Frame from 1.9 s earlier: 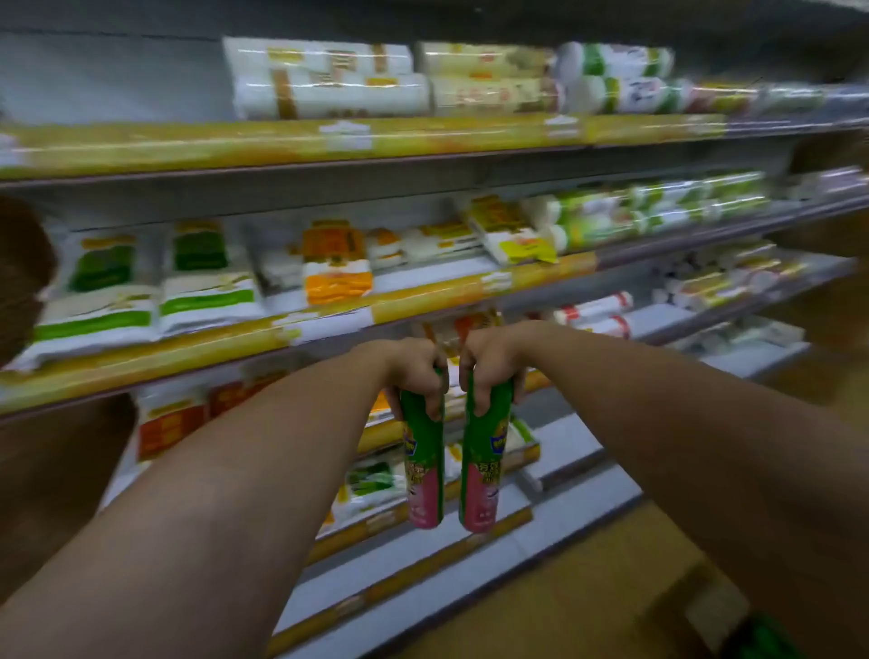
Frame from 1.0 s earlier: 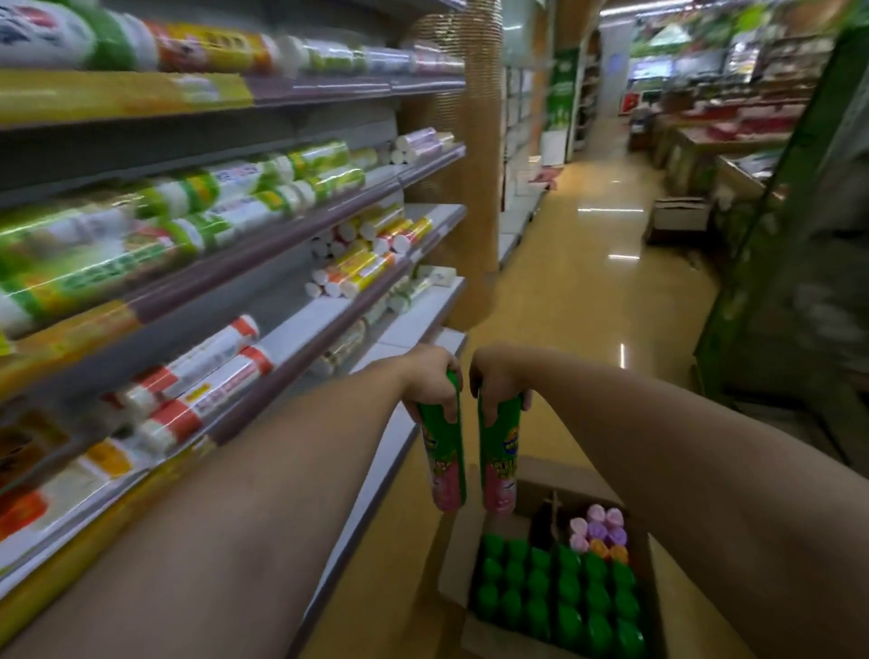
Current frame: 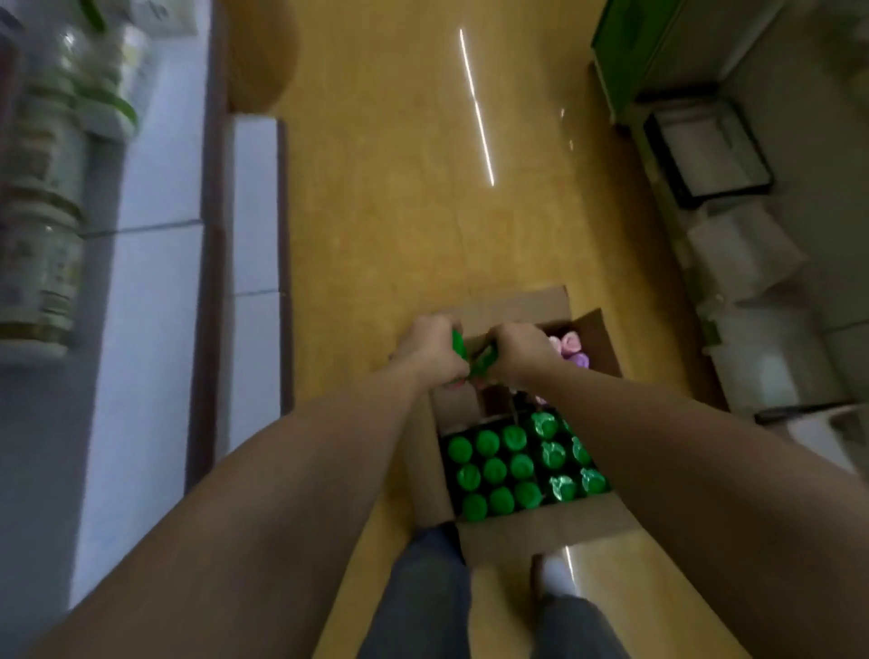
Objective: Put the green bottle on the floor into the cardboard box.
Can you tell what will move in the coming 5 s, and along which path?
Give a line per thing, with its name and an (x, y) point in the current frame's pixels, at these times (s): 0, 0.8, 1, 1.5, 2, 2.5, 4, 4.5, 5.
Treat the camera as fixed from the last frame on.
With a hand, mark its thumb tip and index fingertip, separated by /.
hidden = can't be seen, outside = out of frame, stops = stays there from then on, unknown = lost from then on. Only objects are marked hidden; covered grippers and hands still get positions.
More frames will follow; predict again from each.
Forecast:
green bottle with pink label: (459, 348) (481, 405) (483, 408) (482, 420) (482, 420) hidden hidden hidden hidden
green bottle with pink label: (485, 359) (492, 398) (491, 401) (503, 412) (503, 412) hidden hidden hidden hidden
left hand: (471, 371)/(459, 335) (487, 415)/(481, 395) (490, 420)/(484, 400) (493, 408)/(476, 364) (481, 281)/(462, 235) outside unknown
right hand: (474, 380)/(486, 357) (495, 411)/(493, 400) (496, 411)/(493, 401) (503, 399)/(498, 367) (493, 275)/(500, 219) outside unknown

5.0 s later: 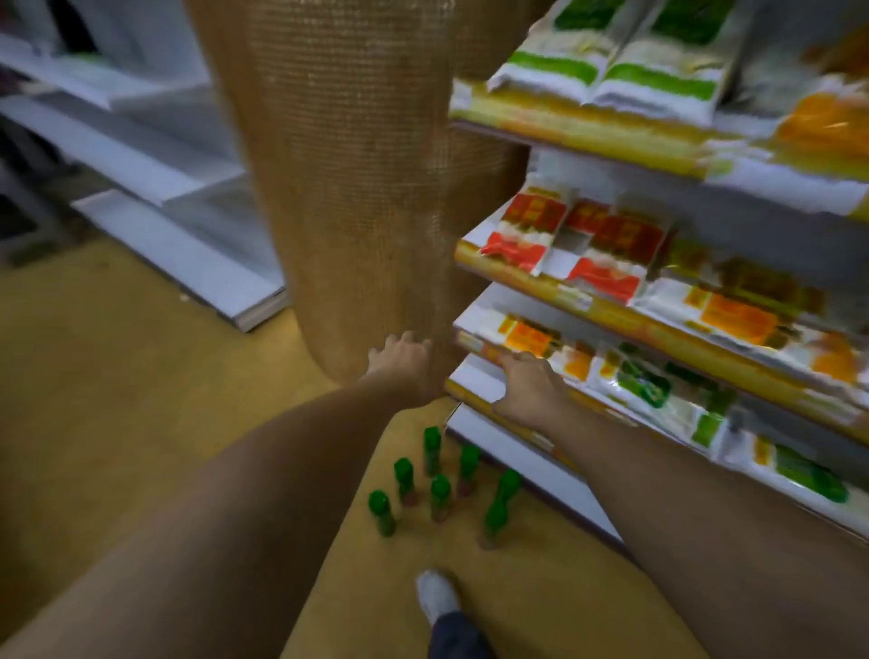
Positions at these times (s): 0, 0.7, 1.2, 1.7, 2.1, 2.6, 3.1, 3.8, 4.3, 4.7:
green bottle: (382, 512) (382, 512) (382, 512) (377, 511) (364, 489) (336, 436) (314, 357) (622, 338) outside hidden
green bottle with pink label: (405, 480) (405, 480) (405, 480) (396, 484) (386, 468) (364, 417) (386, 351) (764, 393) hidden hidden
left hand: (448, 386)/(430, 344) (369, 440)/(353, 425) (386, 497)/(371, 479) (373, 514)/(377, 498) (359, 489)/(362, 474) (330, 415)/(335, 406) (320, 316)/(324, 302) (703, 259)/(710, 243) unknown
right hand: (488, 404)/(495, 357) (401, 438)/(396, 420) (395, 470)/(389, 458) (400, 482)/(391, 474) (391, 462)/(380, 455) (366, 408)/(353, 396) (366, 321)/(375, 303) (814, 272)/(851, 273) unknown

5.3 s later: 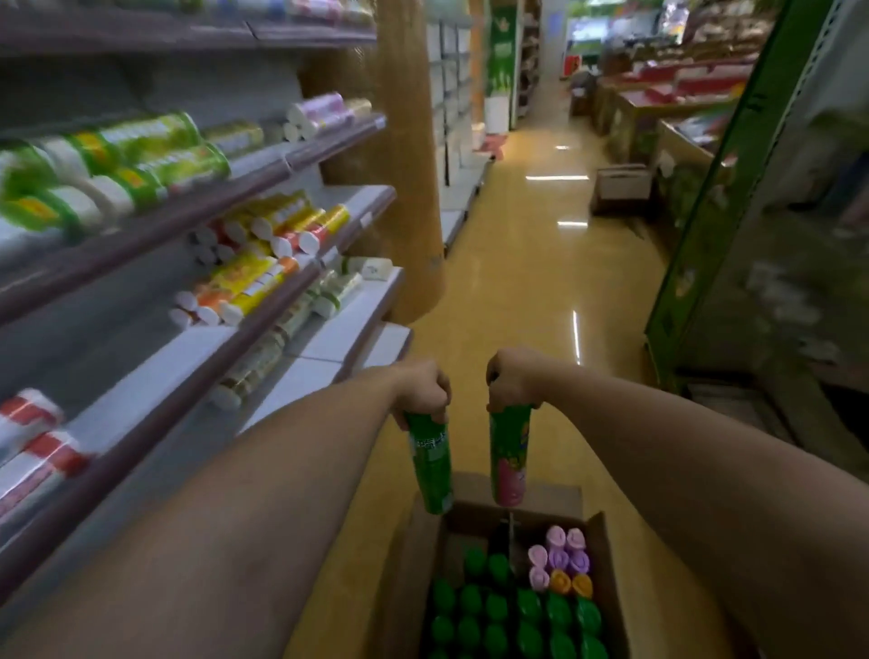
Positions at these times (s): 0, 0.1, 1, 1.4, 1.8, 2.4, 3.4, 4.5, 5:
green bottle: (430, 459) (429, 453) (459, 551) (462, 591) (462, 594) hidden (488, 632) hidden hidden
green bottle with pink label: (509, 451) (503, 449) (483, 517) (489, 544) (493, 549) (500, 553) (500, 553) hidden hidden
left hand: (443, 416)/(445, 404) (445, 420)/(445, 409) (452, 534)/(460, 518) (461, 567)/(465, 550) (462, 571)/(466, 554) (473, 551)/(466, 523) (461, 338)/(441, 294) unknown
right hand: (490, 405)/(500, 394) (488, 410)/(497, 396) (479, 515)/(486, 501) (490, 542)/(492, 534) (493, 550)/(494, 538) (493, 540)/(497, 519) (504, 326)/(487, 282) unknown

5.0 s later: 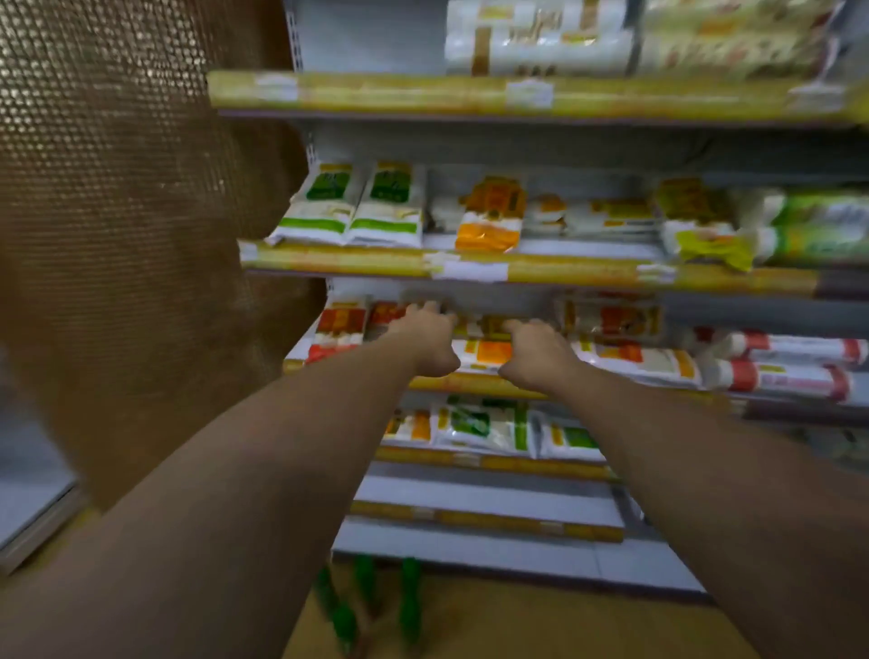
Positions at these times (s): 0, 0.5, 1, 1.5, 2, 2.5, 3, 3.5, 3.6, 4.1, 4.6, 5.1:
green bottle with pink label: (345, 625) (345, 625) (345, 625) (345, 625) (348, 625) (339, 563) (321, 487) (455, 418) (499, 414) (813, 447) outside outside
green bottle with pink label: (409, 622) (409, 622) (409, 622) (409, 622) (392, 631) (374, 565) (371, 492) (507, 426) (554, 425) outside outside outside
left hand: (456, 359)/(445, 329) (385, 493)/(380, 470) (349, 574)/(342, 553) (359, 648)/(346, 614) (341, 637)/(349, 624) (339, 555)/(344, 536) (339, 451)/(346, 425) (483, 365)/(484, 341) (529, 366)/(530, 338) outside outside outside
right hand: (499, 369)/(504, 338) (421, 510)/(424, 483) (396, 573)/(393, 560) (394, 645)/(393, 611) (400, 628)/(390, 622) (375, 553)/(368, 548) (369, 471)/(362, 453) (516, 376)/(507, 361) (566, 375)/(552, 358) outside outside outside

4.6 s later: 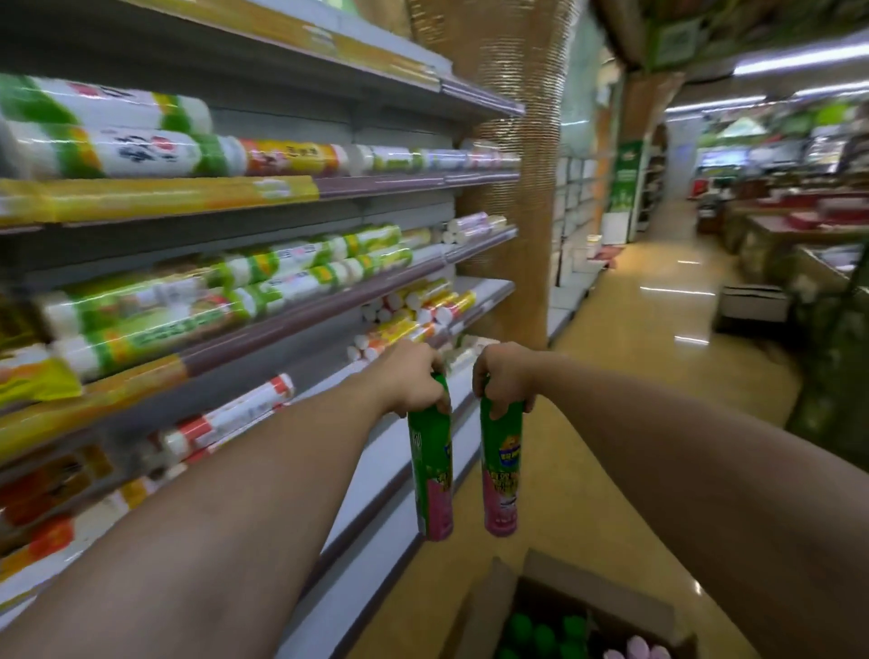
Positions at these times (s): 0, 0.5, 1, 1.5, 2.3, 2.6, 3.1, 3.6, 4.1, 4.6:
green bottle with pink label: (432, 465) (518, 433) (536, 446) (550, 519) (538, 606) (536, 604) (527, 605) (527, 605) hidden hidden
green bottle with pink label: (501, 462) (566, 451) (567, 467) (566, 533) (548, 609) (545, 614) (548, 605) (548, 605) hidden hidden
left hand: (451, 405)/(439, 384) (536, 405)/(526, 389) (548, 450)/(545, 436) (550, 528)/(551, 516) (536, 614)/(534, 600) (538, 615)/(536, 596) (548, 555)/(551, 531) (573, 400)/(575, 377) (564, 300)/(566, 274) (544, 271)/(539, 247)
right hand: (493, 411)/(484, 396) (561, 420)/(561, 403) (571, 457)/(574, 450) (564, 536)/(573, 527) (550, 615)/(551, 609) (543, 624)/(550, 610) (557, 568)/(566, 552) (587, 420)/(598, 404) (583, 308)/(590, 280) (551, 285)/(552, 254)

